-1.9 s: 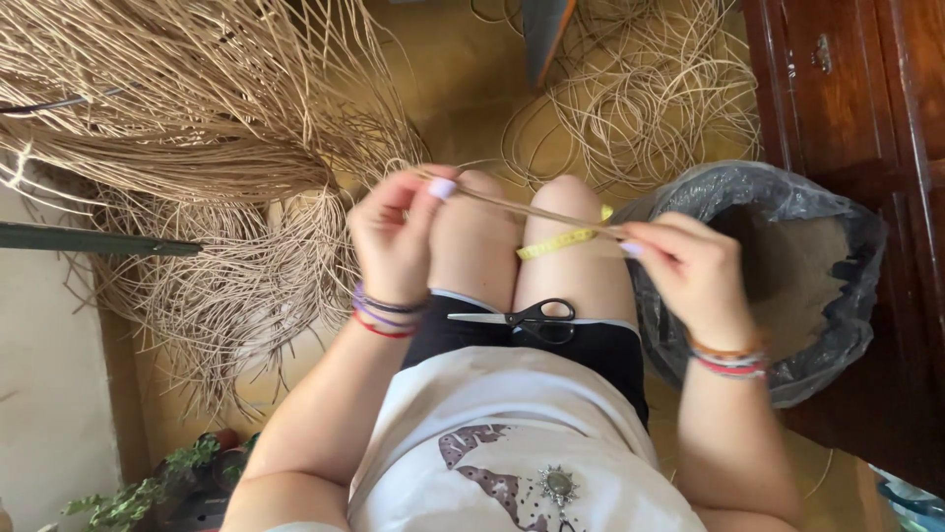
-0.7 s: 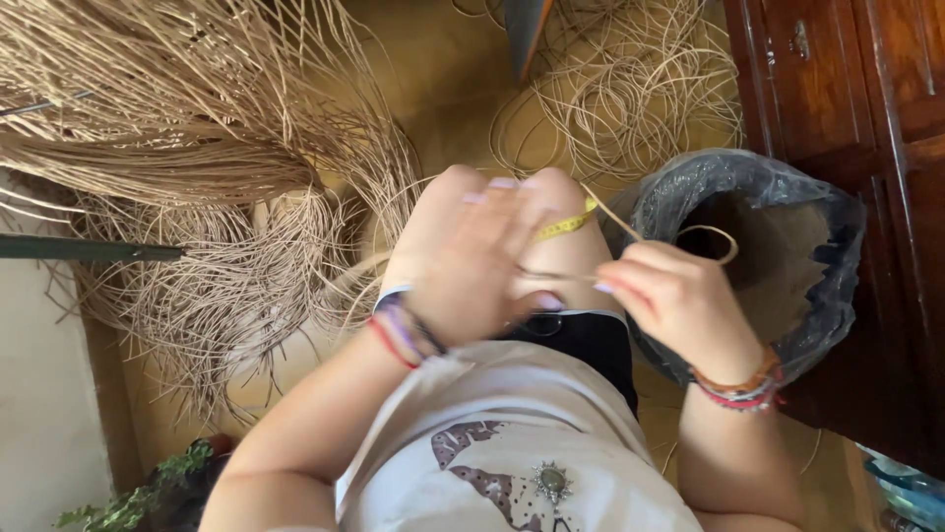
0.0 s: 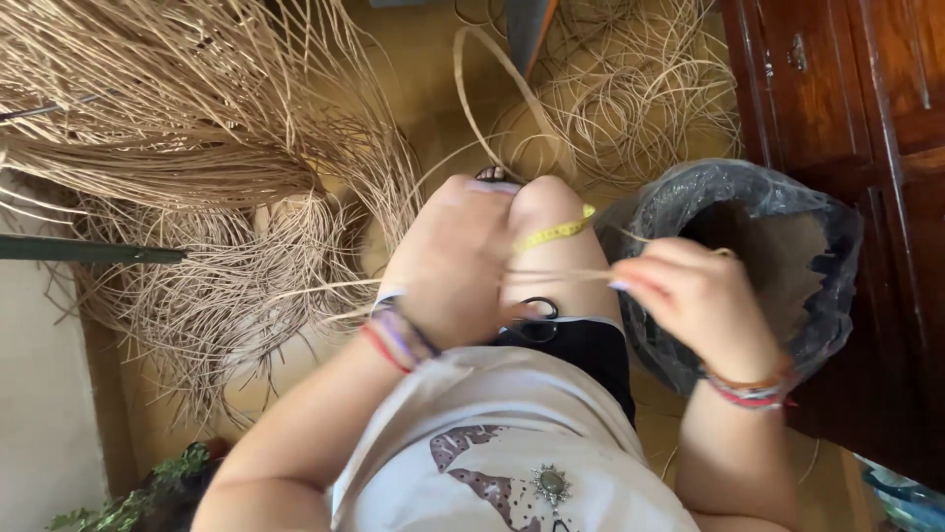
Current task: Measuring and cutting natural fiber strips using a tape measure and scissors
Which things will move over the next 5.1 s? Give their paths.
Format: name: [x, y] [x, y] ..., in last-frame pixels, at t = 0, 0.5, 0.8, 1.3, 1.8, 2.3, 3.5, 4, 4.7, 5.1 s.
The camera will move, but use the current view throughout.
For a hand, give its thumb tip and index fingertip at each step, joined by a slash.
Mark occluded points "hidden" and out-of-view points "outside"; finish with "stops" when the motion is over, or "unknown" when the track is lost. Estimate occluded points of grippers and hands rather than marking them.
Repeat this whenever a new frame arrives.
bunch of long tan fiber strands: [561, 275] [550, 233] [584, 263] [579, 291] [577, 290] [553, 281] [573, 283] [574, 292] [568, 262] [555, 283]
left hand: [546, 314]/[520, 213] [442, 254]/[440, 209] [544, 278]/[545, 269] [557, 294]/[549, 288] [576, 314]/[569, 280] [564, 329]/[563, 229] [580, 294]/[560, 265] [583, 301]/[589, 229] [517, 274]/[521, 268] [551, 329]/[578, 233]
right hand: [622, 278]/[623, 274] [673, 265]/[670, 255] [634, 274]/[631, 261] [593, 295]/[592, 287] [579, 296]/[579, 298] [600, 292]/[599, 286] [584, 287]/[588, 287] [586, 285]/[591, 282] [619, 274]/[616, 265] [566, 285]/[570, 288]

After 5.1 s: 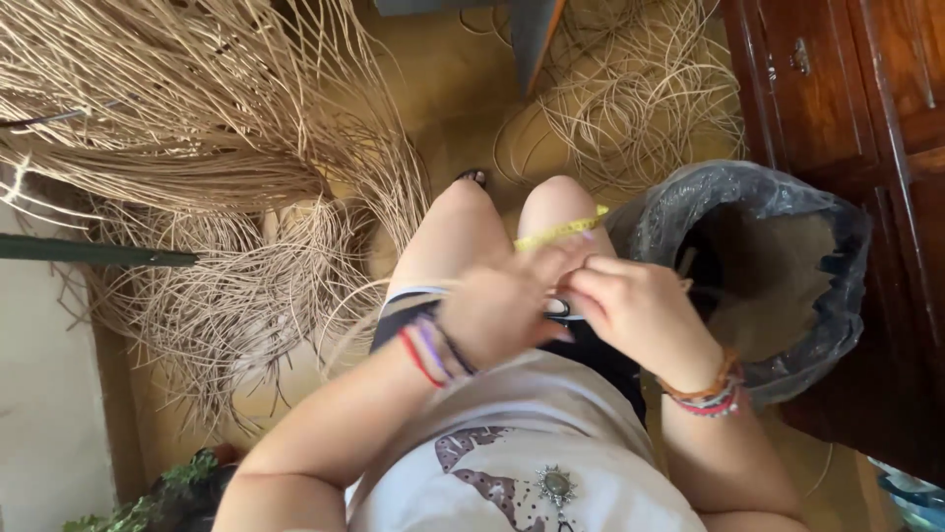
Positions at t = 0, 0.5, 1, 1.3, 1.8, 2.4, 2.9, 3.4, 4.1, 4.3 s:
black-handled scissors: [549, 307] [549, 307] [549, 307] [549, 307] [549, 307] [513, 304] [567, 280] [558, 278] [511, 327] [511, 327]
bunch of long tan fiber strands: [558, 293] [537, 275] [523, 259] [552, 285] [557, 275] [527, 232] [536, 250] [540, 271] [516, 240] [544, 242]
left hand: [555, 338]/[580, 243] [512, 274]/[482, 197] [444, 292]/[457, 259] [521, 300]/[508, 299] [551, 291]/[541, 280] [492, 257]/[495, 284] [502, 265]/[506, 300] [531, 281]/[521, 316] [504, 253]/[510, 288] [525, 248]/[539, 270]
right hand: [569, 295]/[574, 298] [593, 288]/[590, 290] [601, 272]/[597, 276] [585, 287]/[586, 296] [566, 273]/[578, 284] [546, 315]/[529, 292] [573, 347]/[565, 304] [553, 335]/[558, 315] [552, 289]/[560, 266] [587, 266]/[582, 263]

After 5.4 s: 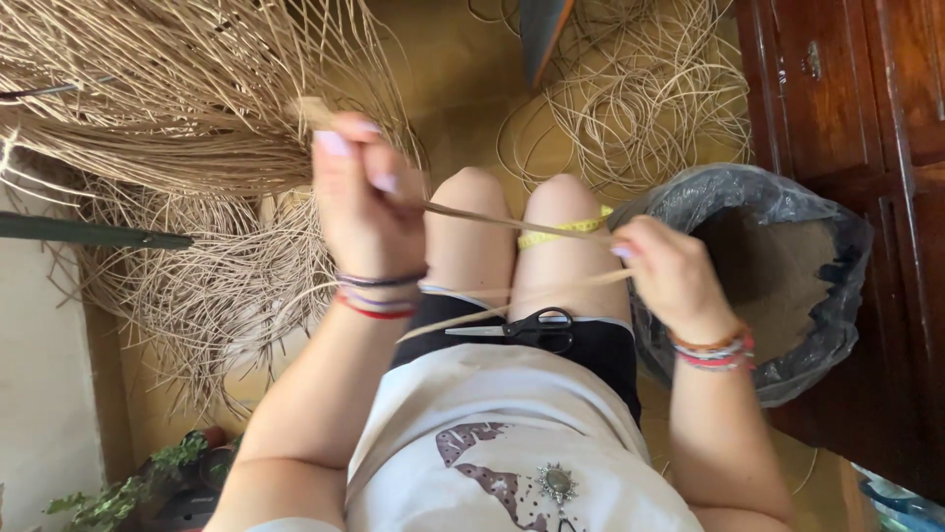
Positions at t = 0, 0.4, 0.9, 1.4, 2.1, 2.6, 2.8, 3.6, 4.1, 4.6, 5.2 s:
bunch of long tan fiber strands: [509, 223] [537, 270] [560, 215] [576, 243] [577, 239] [594, 273] [566, 246] [547, 263] [553, 229] [567, 232] [557, 213]
left hand: [325, 136]/[361, 132] [469, 208]/[464, 144] [387, 203]/[405, 196] [465, 256]/[478, 232] [453, 241]/[466, 220] [539, 288]/[547, 278] [441, 236]/[425, 235] [457, 256]/[474, 199] [431, 244]/[420, 228] [430, 228]/[410, 232] [417, 231]/[399, 232]
right hand: [619, 248]/[610, 244] [596, 275]/[602, 272] [718, 256]/[712, 255] [688, 262]/[697, 268] [707, 265]/[722, 276] [644, 288]/[667, 283] [711, 289]/[717, 286] [656, 289]/[660, 285] [686, 282]/[691, 272] [727, 279]/[728, 270] [698, 274]/[702, 266]

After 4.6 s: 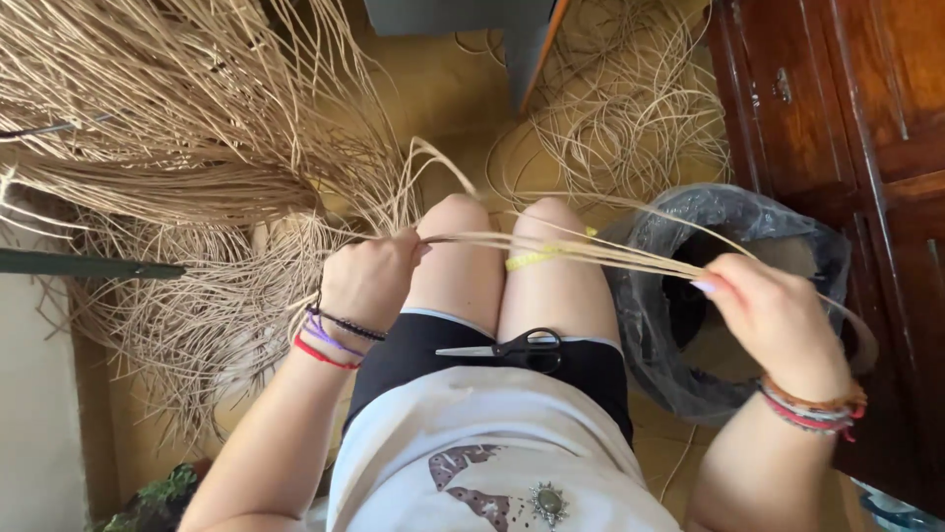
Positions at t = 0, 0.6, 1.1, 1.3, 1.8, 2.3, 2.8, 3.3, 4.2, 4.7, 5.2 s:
black-handled scissors: [503, 350] [503, 350] [503, 350] [503, 350] [503, 350] [503, 350] [503, 350] [503, 350] [508, 339] [573, 296] [559, 293]
bunch of long tan fiber strands: [554, 248] [543, 230] [555, 244] [550, 290] [518, 284] [525, 272] [514, 270] [528, 286] [496, 247] [502, 259] [537, 299]
left hand: [422, 248]/[402, 253] [409, 251]/[392, 253] [416, 238]/[404, 243] [525, 242]/[519, 233] [464, 262]/[480, 222] [475, 292]/[465, 240] [436, 278]/[438, 276] [483, 296]/[478, 289] [474, 264]/[480, 266] [477, 269]/[485, 281] [515, 309]/[507, 329]
right hand: [708, 288]/[708, 280] [680, 285]/[684, 276] [701, 284]/[695, 284] [606, 301]/[603, 299] [588, 297]/[587, 295] [592, 290]/[591, 282] [587, 288]/[588, 285] [585, 294]/[576, 290] [537, 355]/[519, 322] [580, 349]/[561, 303] [560, 345]/[551, 330]

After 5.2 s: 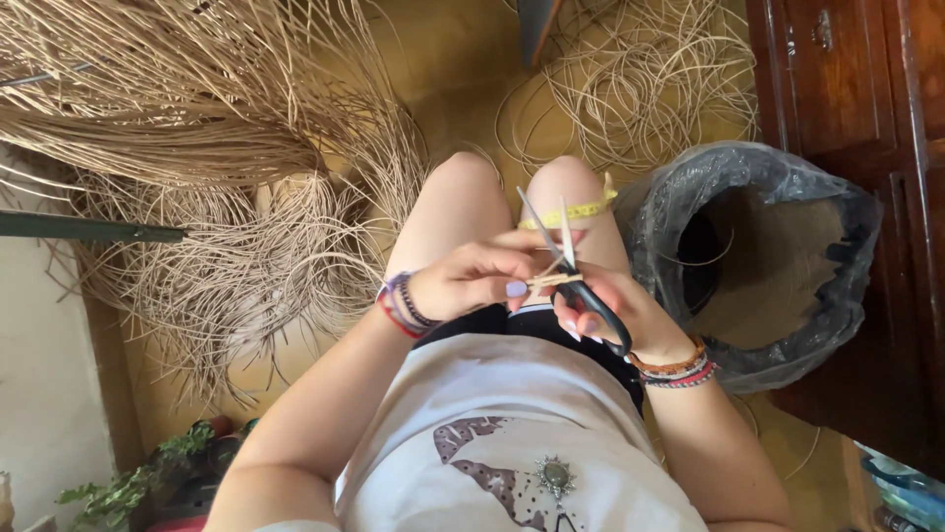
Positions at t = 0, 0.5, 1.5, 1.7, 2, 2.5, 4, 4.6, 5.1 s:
black-handled scissors: [573, 276] [548, 280] [512, 291] [516, 307] stops
bunch of long tan fiber strands: [546, 279] [547, 257] [517, 213] [515, 254] [528, 261] [544, 244] [526, 268] [591, 206] [557, 257]
left hand: [523, 290]/[514, 311] [531, 273]/[530, 279] [499, 229]/[499, 245] [523, 262]/[512, 269] [490, 269]/[504, 262] [520, 307]/[514, 287] [460, 233]/[456, 217] [466, 192]/[466, 182] [452, 206]/[449, 190]
right hand: [570, 328]/[561, 310] [547, 328]/[540, 305] [537, 306]/[534, 302] [515, 300]/[514, 255] [564, 278]/[551, 276] [541, 262]/[547, 266] [629, 292]/[591, 333] [739, 248]/[682, 280] [713, 284]/[659, 294]

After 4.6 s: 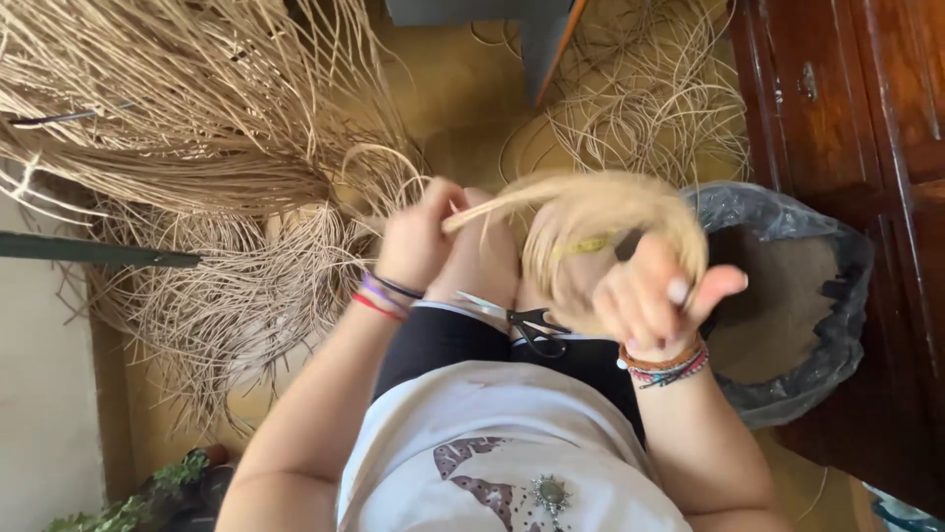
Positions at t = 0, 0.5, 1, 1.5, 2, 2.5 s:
bunch of long tan fiber strands: [591, 229] [559, 276] [542, 289] [528, 294] [529, 285] [531, 253]
left hand: [474, 216]/[473, 206] [460, 229]/[458, 214] [437, 227]/[447, 207] [429, 222]/[426, 209] [453, 265]/[447, 256] [511, 313]/[519, 293]
right hand: [726, 269]/[676, 299] [704, 302]/[654, 310] [623, 290]/[573, 269] [586, 309]/[558, 318] [568, 298]/[549, 302] [545, 294]/[545, 250]

